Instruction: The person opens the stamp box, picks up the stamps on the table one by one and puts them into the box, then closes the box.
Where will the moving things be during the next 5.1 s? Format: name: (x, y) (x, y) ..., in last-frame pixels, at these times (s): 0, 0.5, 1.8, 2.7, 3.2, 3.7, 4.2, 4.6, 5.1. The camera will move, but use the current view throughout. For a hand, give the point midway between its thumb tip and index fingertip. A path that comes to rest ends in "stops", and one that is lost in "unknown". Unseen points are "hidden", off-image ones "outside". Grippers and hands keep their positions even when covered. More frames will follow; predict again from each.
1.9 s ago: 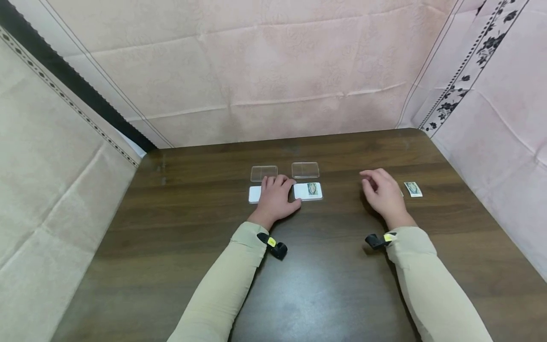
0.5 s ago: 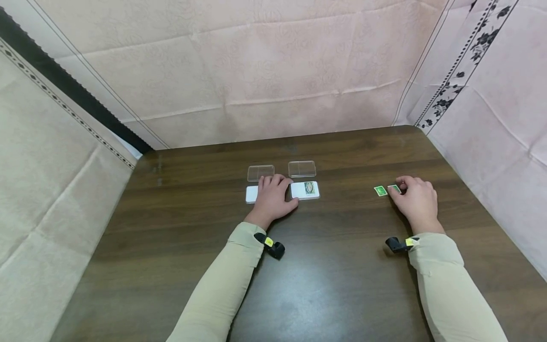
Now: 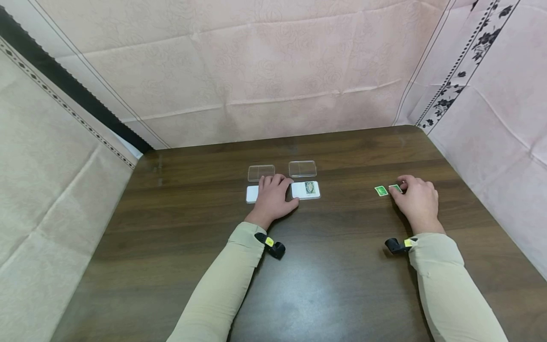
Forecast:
small green stamp: (396, 189) (396, 188) (397, 188) (395, 187) (394, 185) (391, 179) (369, 178) (345, 181) (323, 182)
right hand: (393, 184) (393, 184) (391, 187) (390, 186) (390, 184) (388, 179) (366, 179) (342, 180) (320, 182)

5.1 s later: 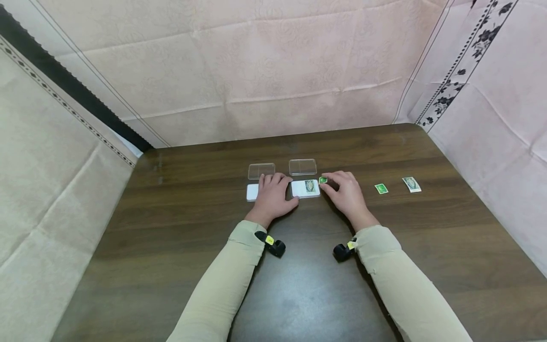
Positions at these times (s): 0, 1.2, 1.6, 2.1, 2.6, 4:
small green stamp: (323, 181) (297, 187) stops
right hand: (320, 180) (293, 187) stops

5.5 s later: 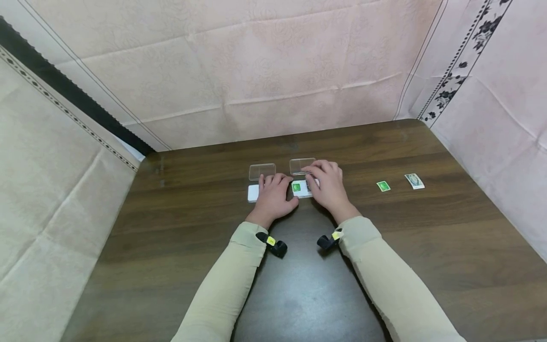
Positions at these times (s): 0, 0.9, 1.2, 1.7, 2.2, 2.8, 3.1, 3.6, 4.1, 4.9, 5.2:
left hand: (292, 188) (291, 188) (292, 190) (293, 191) (292, 192) (292, 191) (291, 190) (264, 188) (250, 193) stops
right hand: (303, 173) (332, 171) (333, 171) (332, 172) (333, 171) (333, 171) (333, 171) (334, 171) (339, 169) (414, 175) (412, 177)

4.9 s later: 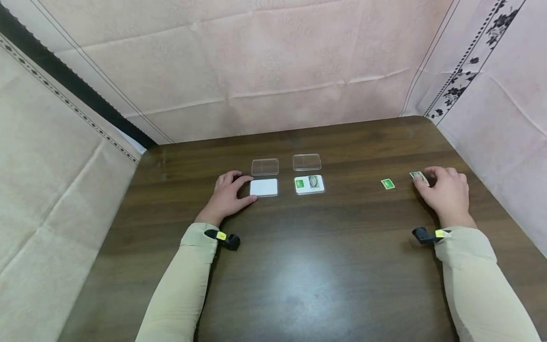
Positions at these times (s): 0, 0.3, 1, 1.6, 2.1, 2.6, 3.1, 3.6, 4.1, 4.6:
white stamp with gray picture: (419, 179) (420, 179) (420, 178) (423, 177) (423, 175) (418, 169) (393, 165) (356, 167) (322, 170) (291, 177)
right hand: (420, 174) (418, 176) (418, 174) (419, 175) (417, 174) (415, 169) (388, 166) (350, 168) (316, 172) (285, 180)

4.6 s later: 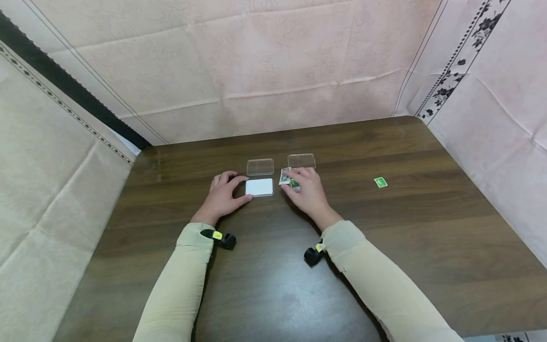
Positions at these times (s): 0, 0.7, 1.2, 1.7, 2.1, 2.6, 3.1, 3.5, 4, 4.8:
white stamp with gray picture: (286, 177) (267, 184) stops
right hand: (280, 179) (260, 188) (259, 188) (258, 188) (260, 187) (260, 186) (260, 186) (259, 182) (293, 166) (374, 170)

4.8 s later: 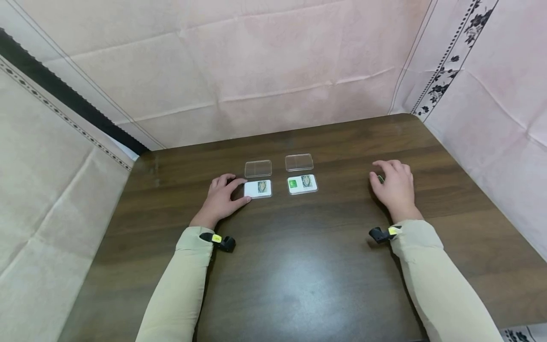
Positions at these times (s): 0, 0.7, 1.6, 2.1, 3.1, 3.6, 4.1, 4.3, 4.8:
small green stamp: (380, 179) (379, 180) (379, 178) (380, 178) (382, 177) (381, 176) (375, 172) (370, 172) (350, 168)
right hand: (371, 169) (376, 175) (376, 174) (377, 175) (376, 176) (377, 175) (373, 172) (368, 171) (347, 169)

